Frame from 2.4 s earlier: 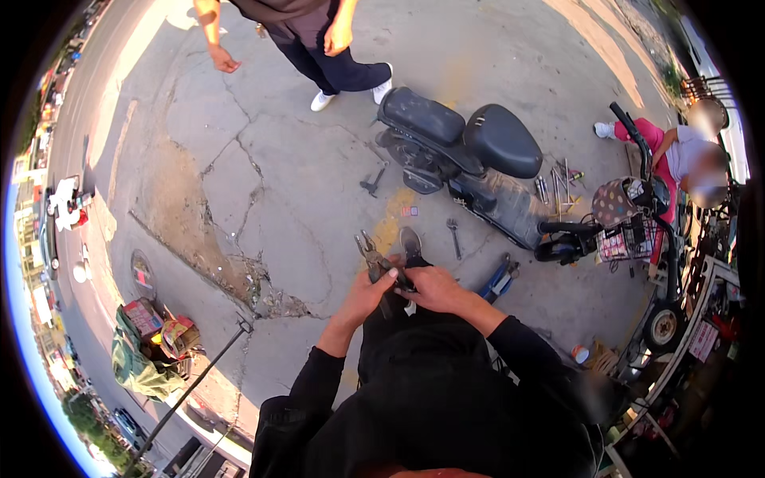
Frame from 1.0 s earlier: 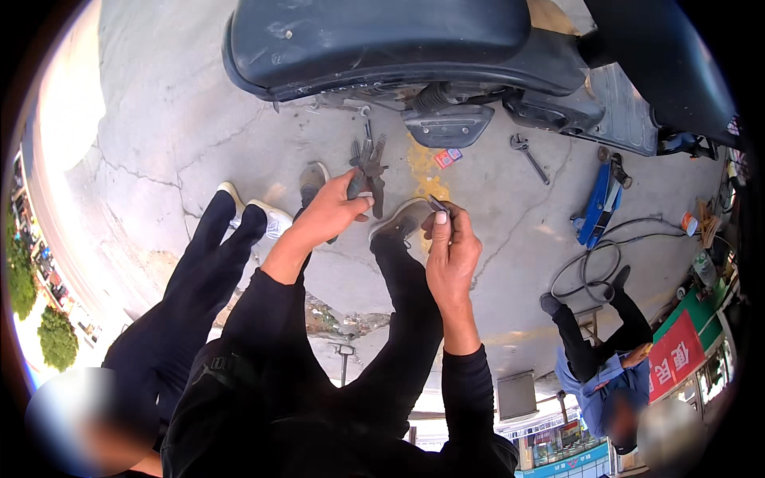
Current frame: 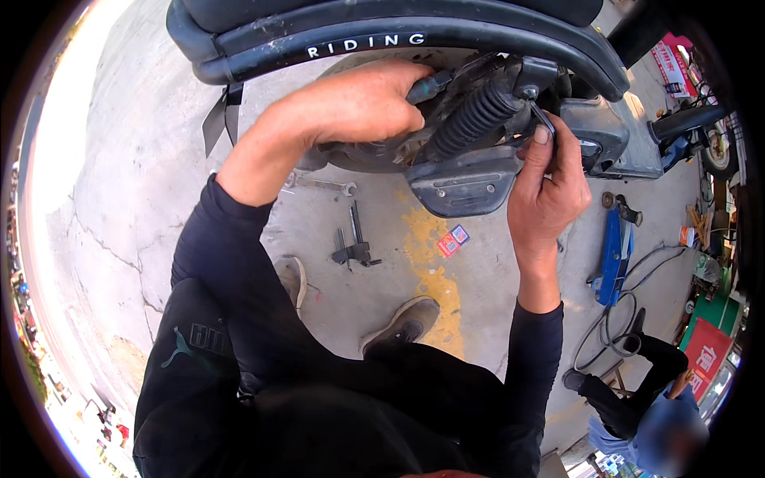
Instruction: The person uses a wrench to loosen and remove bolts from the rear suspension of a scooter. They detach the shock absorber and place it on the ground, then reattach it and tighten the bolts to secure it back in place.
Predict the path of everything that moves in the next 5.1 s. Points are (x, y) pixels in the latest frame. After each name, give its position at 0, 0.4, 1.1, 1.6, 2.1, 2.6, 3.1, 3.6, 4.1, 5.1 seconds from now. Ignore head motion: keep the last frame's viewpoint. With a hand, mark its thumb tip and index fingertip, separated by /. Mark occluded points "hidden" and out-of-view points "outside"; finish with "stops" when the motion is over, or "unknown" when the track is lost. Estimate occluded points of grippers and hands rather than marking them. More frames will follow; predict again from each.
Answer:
pliers with dark green handles: (445, 79) hidden hidden hidden (413, 98) (402, 66) hidden hidden hidden hidden
L-shaped hex key: (543, 118) (539, 155) (541, 171) (404, 174) (388, 169) (370, 164) (378, 157) (410, 167) (391, 179) (394, 164)
left hand: (417, 125)/(428, 100) (439, 100)/(448, 94) (458, 95)/(464, 87) (450, 94)/(457, 79) (396, 122)/(406, 91) (387, 75)/(395, 54) (408, 46)/(412, 27) (412, 52)/(423, 35) (385, 49)/(401, 46) (389, 56)/(435, 60)
right hand: (536, 130)/(542, 119) (552, 129)/(553, 120) (557, 126)/(557, 127) (423, 106)/(427, 113) (424, 106)/(414, 117) (406, 91)/(399, 107) (417, 84)/(413, 100) (430, 85)/(430, 101) (404, 87)/(407, 106) (433, 91)/(418, 104)

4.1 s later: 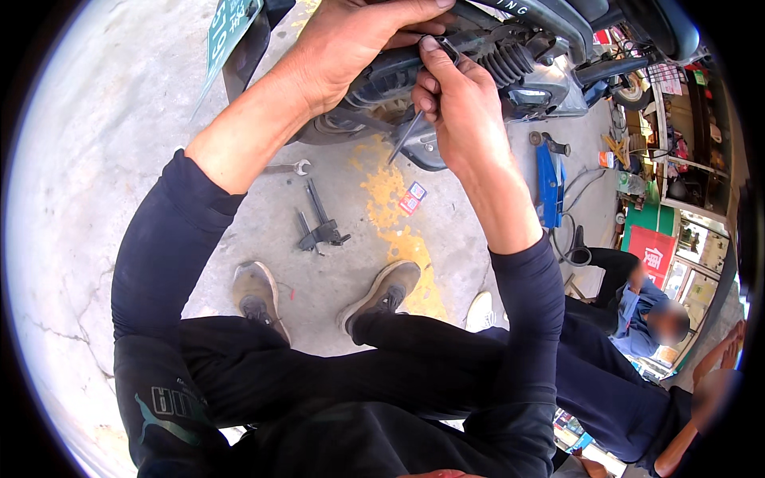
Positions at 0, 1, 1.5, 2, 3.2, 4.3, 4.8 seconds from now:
pliers with dark green handles: hidden hidden hidden (473, 16) (458, 14) (447, 23) (449, 10)
L-shaped hex key: (410, 130) (405, 116) (418, 107) (536, 108) (549, 95) (559, 98) (552, 93)
left hand: outside (481, 9)/(490, 20) (464, 5)/(475, 38) (453, 1)/(459, 29) (459, 6)/(458, 6) (474, 35)/(479, 10) (488, 10)/(494, 8)
right hand: (427, 39)/(424, 57) (450, 45)/(431, 56) (447, 51)/(426, 67) (567, 90)/(539, 86) (515, 85)/(505, 85) (535, 77)/(530, 68) (528, 75)/(527, 70)

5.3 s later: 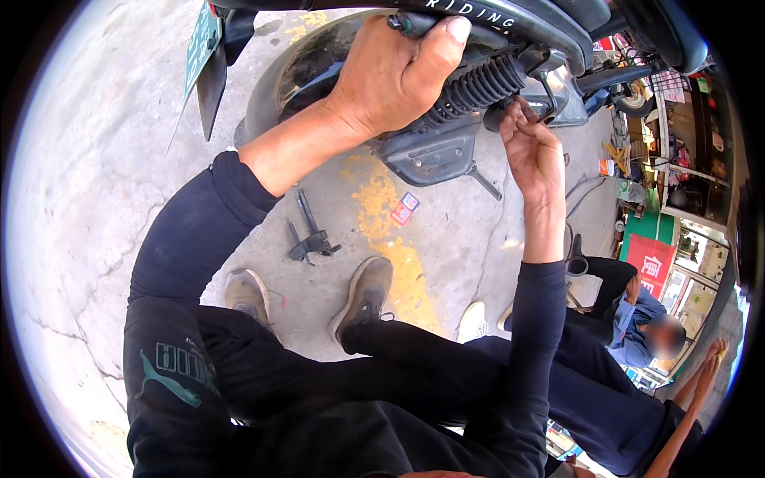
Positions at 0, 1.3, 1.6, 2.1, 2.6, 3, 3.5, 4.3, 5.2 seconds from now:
pliers with dark green handles: (435, 27) (438, 32) (442, 32) (421, 24) (431, 19) (424, 30) (372, 31) hidden hidden
L-shaped hex key: (549, 112) (591, 103) (573, 94) (547, 106) (575, 100) (519, 117) (529, 91) (510, 82) (541, 74)
dark socket-head bolt: hidden (541, 80) (539, 74) (536, 73) (539, 72) (542, 79) (522, 70) (497, 59) (522, 66)
left hand: (465, 27)/(479, 1) (475, 43)/(465, 43) (467, 34)/(478, 12) (456, 28)/(467, 4) (463, 25)/(477, 6) (457, 32)/(467, 18) (415, 31)/(418, 37) (378, 8)/(392, 25) (353, 5)/(375, 21)
right hand: (528, 119)/(519, 100) (673, 87)/(633, 63) (644, 102)/(568, 54) (515, 134)/(517, 107) (606, 98)/(595, 88) (445, 155)/(454, 122) (586, 101)/(579, 88) (558, 98)/(550, 86) (584, 55)/(566, 46)

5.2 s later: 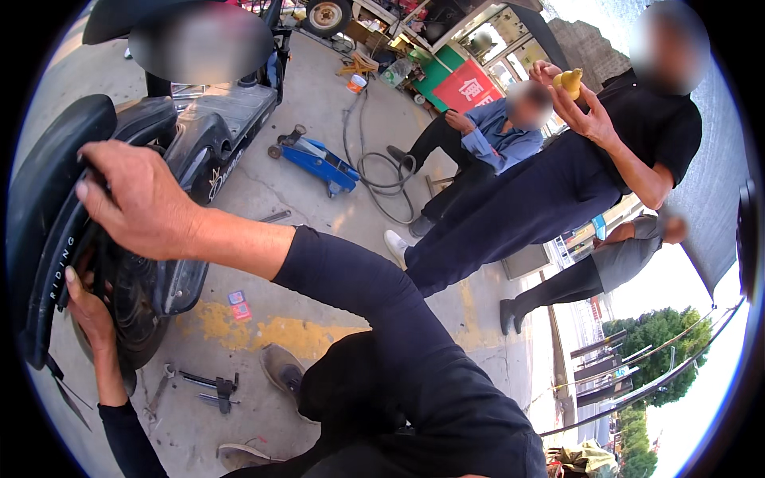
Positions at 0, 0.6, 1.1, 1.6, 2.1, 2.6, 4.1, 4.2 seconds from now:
pliers with dark green handles: hidden hidden (78, 258) (76, 257) (79, 243) (78, 247) (95, 220) (93, 221)
L-shaped hex key: (155, 159) (146, 143) (143, 158) (110, 214) (140, 168) (140, 245) stops
dark socket-head bolt: (129, 190) (128, 188) (129, 191) (109, 213) (129, 191) (123, 200) stops
left hand: (66, 267)/(85, 251) (70, 256)/(88, 240) (79, 250)/(92, 232) (78, 247)/(73, 218) (85, 238)/(84, 213) (80, 236)/(77, 209) (115, 229)/(108, 218) (114, 230)/(107, 220)
right hand: (91, 191)/(98, 181) (156, 106)/(141, 123) (175, 120)/(150, 125) (141, 184)/(124, 180) (158, 166)/(149, 147) (152, 146)/(134, 161) (133, 171)/(130, 168) (136, 171)/(132, 167)

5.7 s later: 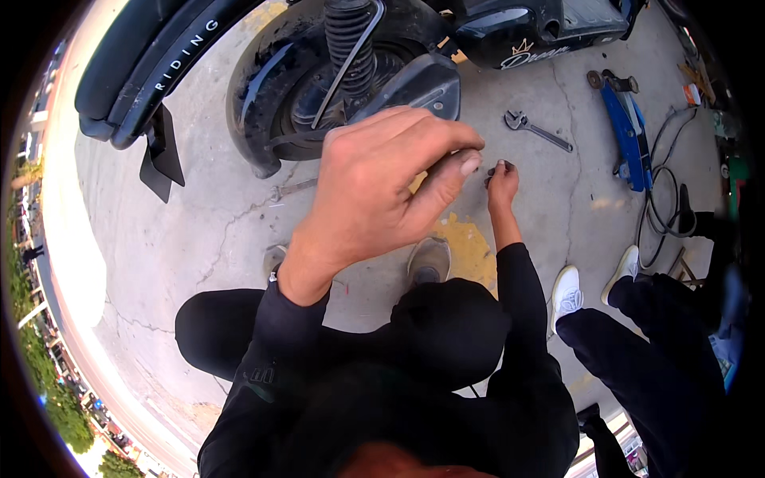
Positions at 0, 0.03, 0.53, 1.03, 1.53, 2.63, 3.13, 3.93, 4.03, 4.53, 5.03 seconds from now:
L-shaped hex key: (353, 57) (353, 57) (365, 77) outside outside (469, 5) outside (385, 14) (368, 49) (347, 37) (357, 89)
black coil-spring shock absorber: (350, 45) (350, 45) (396, 38) (423, 44) (417, 41) (402, 38) stops
small metal nut: (491, 172) (475, 170) stops
dark socket-head bolt: outside outside outside outside outside outside outside outside outside outside (393, 16)
left hand: (449, 169)/(452, 160) (426, 125)/(431, 115) outside outside outside outside outside outside outside outside outside
right hand: (495, 158)/(493, 161) (504, 154)/(499, 157) (407, 5)/(400, 14) outside/(457, 14) outside (500, 34)/(499, 18) outside (406, 8)/outside (411, 15)/outside outside (402, 24)/(419, 3)

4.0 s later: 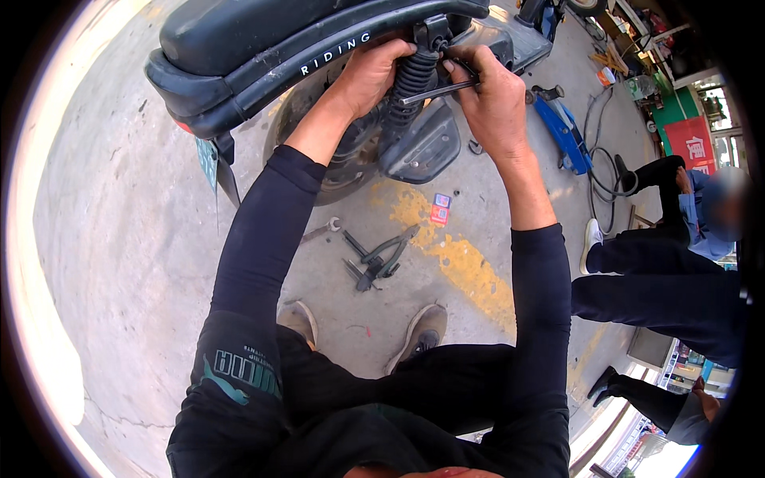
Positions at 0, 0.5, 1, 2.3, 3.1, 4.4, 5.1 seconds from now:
L-shaped hex key: (445, 90) (425, 80) (438, 118) (463, 202) (466, 197) (443, 250) (433, 246)
black coil-spring shock absorber: (410, 86) (406, 90) (406, 86) (392, 107) (395, 79) (364, 71) (364, 71)
dark socket-head bolt: (443, 50) (445, 49) (457, 68) (444, 212) (448, 199) (462, 217) (459, 219)
left hand: (413, 42)/(425, 32) (409, 44)/(421, 35) (412, 46)/(429, 32) (426, 43)/(433, 32) (409, 23)/(420, 21) (443, 215)/(446, 226) (420, 207)/(427, 219)
right hand: (449, 67)/(458, 56) (432, 51)/(446, 40) (444, 74)/(455, 58) (453, 213)/(444, 217) (438, 211)/(438, 204) (465, 212)/(463, 214) (459, 211)/(457, 213)

